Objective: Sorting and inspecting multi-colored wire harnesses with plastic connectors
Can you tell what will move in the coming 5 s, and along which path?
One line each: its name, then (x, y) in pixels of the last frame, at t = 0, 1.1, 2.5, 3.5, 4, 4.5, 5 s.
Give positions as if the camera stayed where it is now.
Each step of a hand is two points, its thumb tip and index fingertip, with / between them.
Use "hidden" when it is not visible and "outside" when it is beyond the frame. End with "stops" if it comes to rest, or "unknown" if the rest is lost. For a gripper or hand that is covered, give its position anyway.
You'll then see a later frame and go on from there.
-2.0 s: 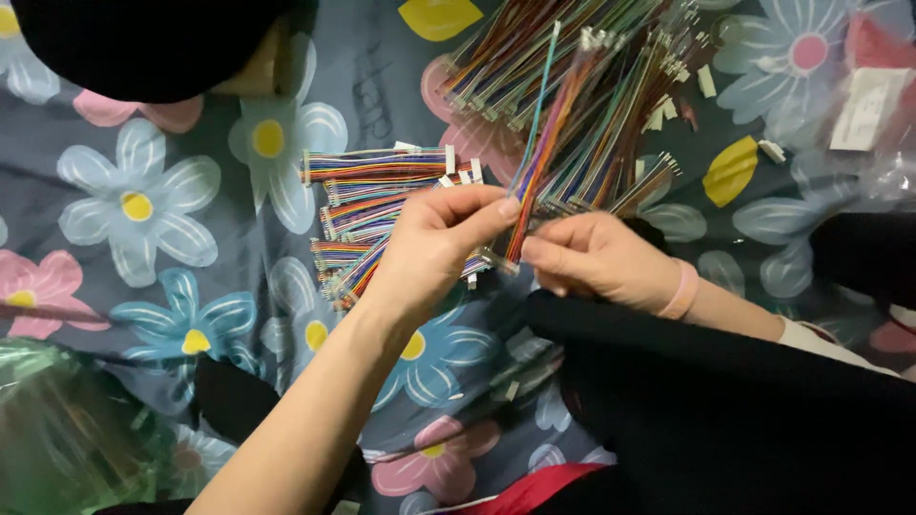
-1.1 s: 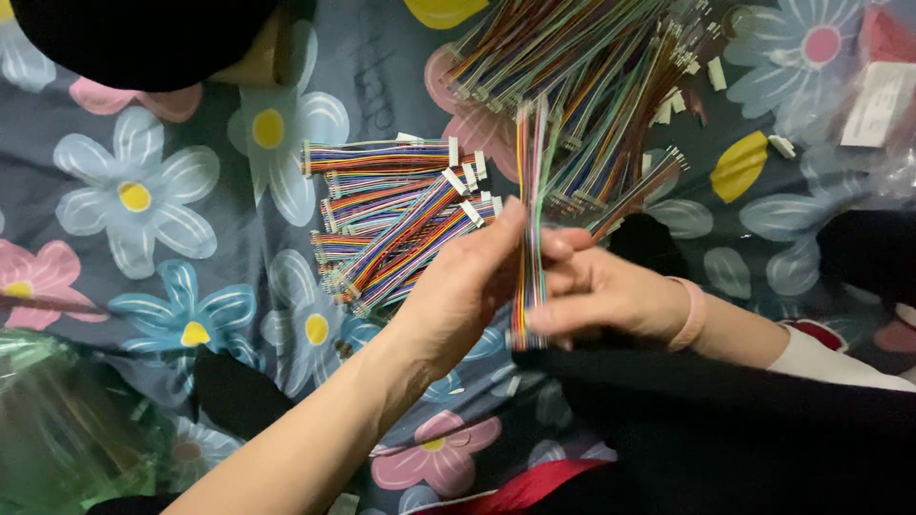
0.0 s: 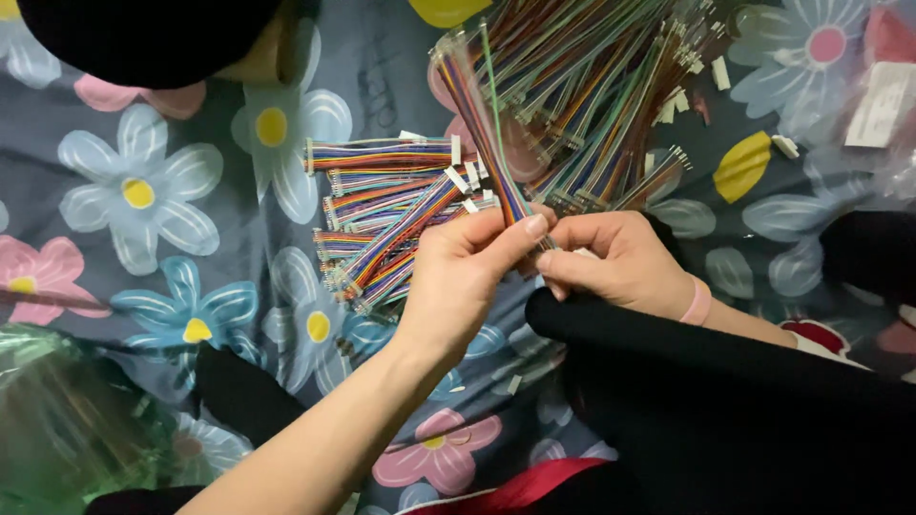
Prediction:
multi-colored wire harness: (491, 154) (510, 307) (519, 324) (510, 325) (520, 286) (471, 288) (466, 313)
white plastic connector housing: hidden hidden hidden hidden hidden (557, 232) (540, 253)
left hand: (542, 224)/(554, 222) (557, 246)/(545, 287) (561, 265)/(561, 287) (564, 262)/(547, 291) (559, 237)/(562, 257) (533, 229)/(544, 248) (550, 282)/(555, 298)
right hand: (539, 264)/(556, 287) (555, 213)/(592, 271) (554, 213)/(597, 271) (547, 228)/(535, 250) (562, 208)/(539, 219) (556, 233)/(528, 207) (547, 237)/(531, 225)

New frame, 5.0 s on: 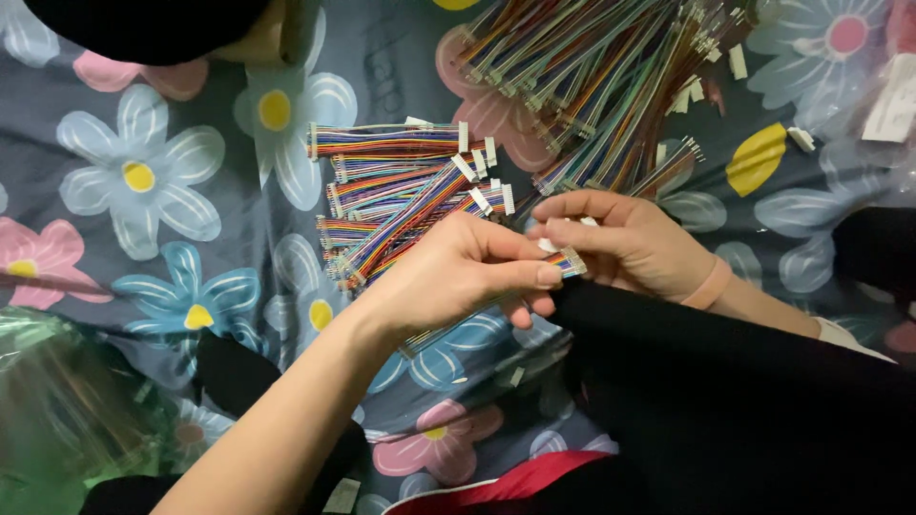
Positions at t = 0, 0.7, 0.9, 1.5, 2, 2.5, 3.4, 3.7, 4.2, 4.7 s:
multi-colored wire harness: (472, 306) (465, 294) (466, 296) (451, 299) (449, 299) (446, 300) (443, 309) (452, 315) (459, 299) (454, 280)
white plastic connector housing: (547, 246) (553, 236) (561, 241) (553, 248) (549, 257) (546, 261) (541, 266) (538, 262) (545, 258) (543, 249)
left hand: (559, 276)/(563, 292) (544, 258)/(554, 267) (548, 261)/(559, 275) (534, 276)/(526, 296) (533, 280)/(525, 300) (529, 282)/(517, 303) (528, 287)/(510, 306) (532, 287)/(521, 307) (528, 280)/(525, 311) (527, 263)/(516, 292)
right hand: (555, 230)/(538, 217) (554, 248)/(545, 239) (555, 250)/(528, 233) (563, 249)/(542, 241) (556, 257)/(536, 255) (555, 262)/(533, 261) (550, 262)/(538, 263) (542, 268)/(540, 258) (547, 263)/(542, 248) (544, 257)/(542, 242)

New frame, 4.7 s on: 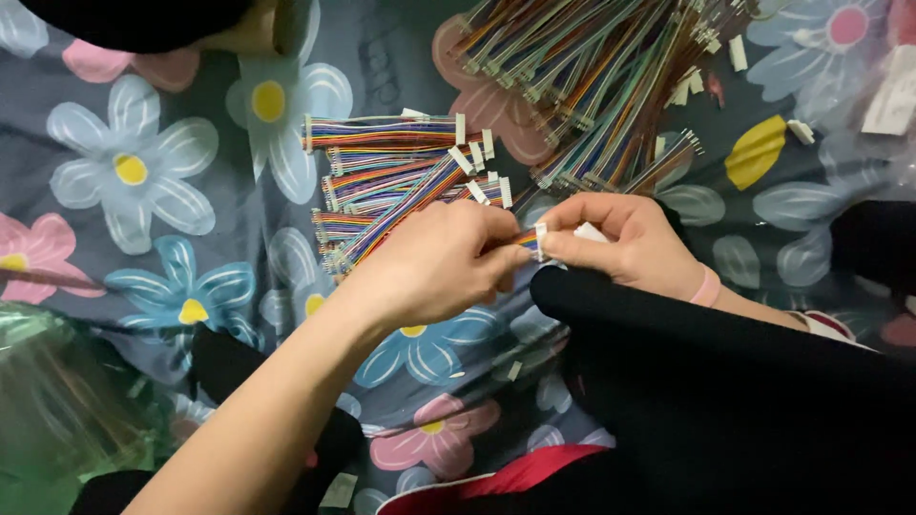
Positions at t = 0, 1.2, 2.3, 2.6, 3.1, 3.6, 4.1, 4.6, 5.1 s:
multi-colored wire harness: (451, 272) (342, 184) stops
multi-colored wire harness: hidden hidden (553, 156) (560, 211) (593, 117) (729, 62) (541, 148) (583, 76) (632, 80)
white plastic connector housing: (541, 240) (411, 149) stops
left hand: (524, 254)/(513, 283) (567, 159)/(563, 156) (559, 241)/(572, 226) (552, 243)/(552, 245) (545, 196)/(563, 218) (534, 187)/(572, 209) (569, 208)/(591, 205) (561, 165)/(594, 158) (504, 138)/(528, 134)
right hand: (542, 248)/(540, 233) (625, 147)/(605, 171) (555, 253)/(551, 259) (548, 290)/(563, 319) (564, 228)/(582, 250) (682, 128)/(676, 179) (560, 274)/(539, 280) (605, 213)/(581, 216) (626, 171)/(592, 179)

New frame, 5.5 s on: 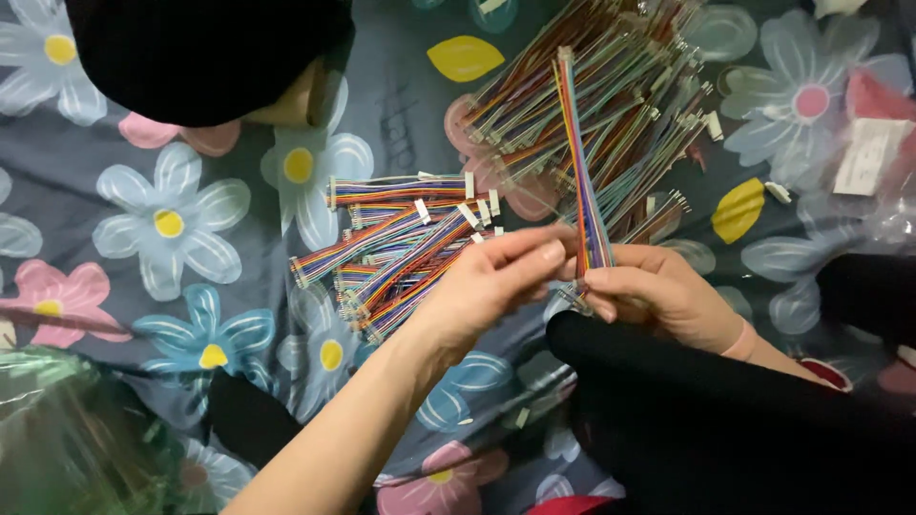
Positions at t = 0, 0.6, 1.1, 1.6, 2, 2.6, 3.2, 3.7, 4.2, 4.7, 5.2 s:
multi-colored wire harness: (581, 175) (566, 192) (541, 195) (527, 200) (515, 218) (497, 215) (493, 209) (483, 235) (490, 289) (522, 357) (516, 365)
left hand: (562, 251)/(572, 227) (533, 168)/(517, 148) (584, 267)/(596, 269) (560, 275)/(568, 281) (532, 229)/(546, 243) (535, 258)/(546, 246) (526, 238)/(539, 248) (482, 210)/(506, 197) (497, 207)/(513, 210) (575, 302)/(577, 325) (567, 302)/(567, 305)
right hand: (587, 278)/(573, 291) (585, 288)/(570, 295) (564, 298)/(574, 316) (555, 297)/(575, 317) (547, 308)/(563, 325) (530, 312)/(553, 334) (529, 312)/(564, 334) (529, 325)/(513, 338) (535, 353)/(500, 334) (562, 260)/(534, 280) (551, 263)/(541, 281)

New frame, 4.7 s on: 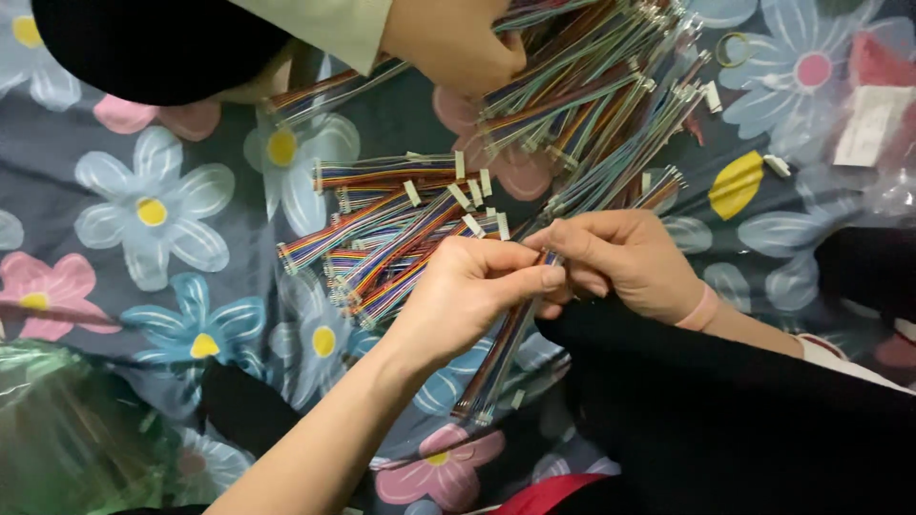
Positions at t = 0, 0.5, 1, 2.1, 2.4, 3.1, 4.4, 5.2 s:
multi-colored wire harness: (510, 332) (505, 340) (502, 332) (521, 296) (514, 289) (505, 298) (467, 323) (475, 305)
left hand: (563, 275)/(565, 298) (556, 275)/(556, 278) (555, 268)/(556, 276) (558, 264)/(566, 266) (546, 251)/(557, 249) (546, 253)/(555, 252) (546, 288)/(556, 290) (544, 290)/(556, 289)
right hand: (550, 232)/(523, 254) (540, 236)/(529, 255) (539, 239)/(525, 241) (552, 226)/(541, 240) (557, 227)/(539, 233) (571, 213)/(552, 230) (554, 247)/(547, 236) (550, 287)/(528, 259)

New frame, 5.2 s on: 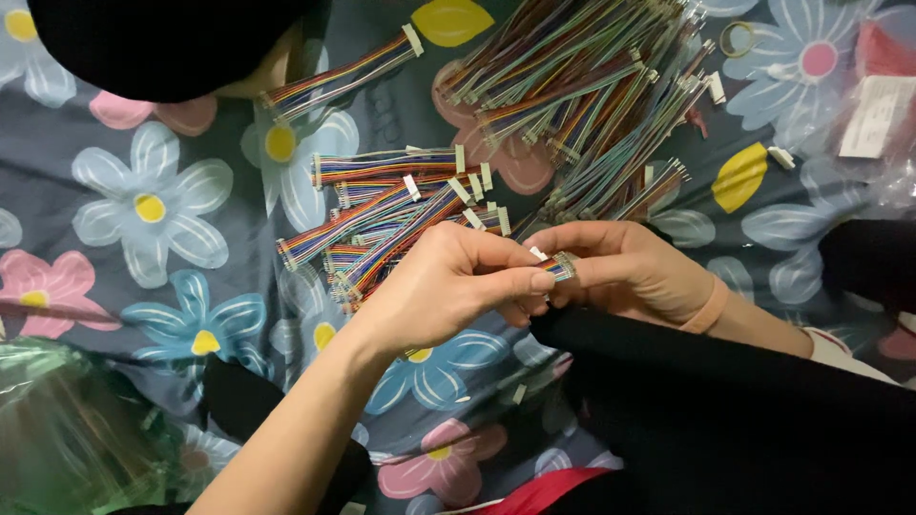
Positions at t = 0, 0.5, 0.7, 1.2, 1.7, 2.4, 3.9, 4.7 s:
multi-colored wire harness: (479, 300) (476, 302) (450, 323) (445, 322) (444, 323) (445, 320) (445, 310) (452, 291)
white plastic connector housing: (540, 255) (541, 257) (544, 268) (541, 277) (536, 280) (533, 279) (536, 267) (539, 260)
left hand: (549, 284)/(562, 283) (552, 286)/(561, 291) (529, 303)/(535, 308) (517, 304)/(521, 308) (516, 306)/(516, 313) (531, 297)/(515, 320) (524, 283)/(525, 310) (517, 272)/(506, 297)
right hand: (555, 282)/(532, 253) (554, 279)/(529, 261) (557, 273)/(538, 266) (555, 283)/(534, 274) (546, 290)/(527, 277) (539, 284)/(530, 274) (539, 272)/(533, 263) (542, 264)/(536, 252)

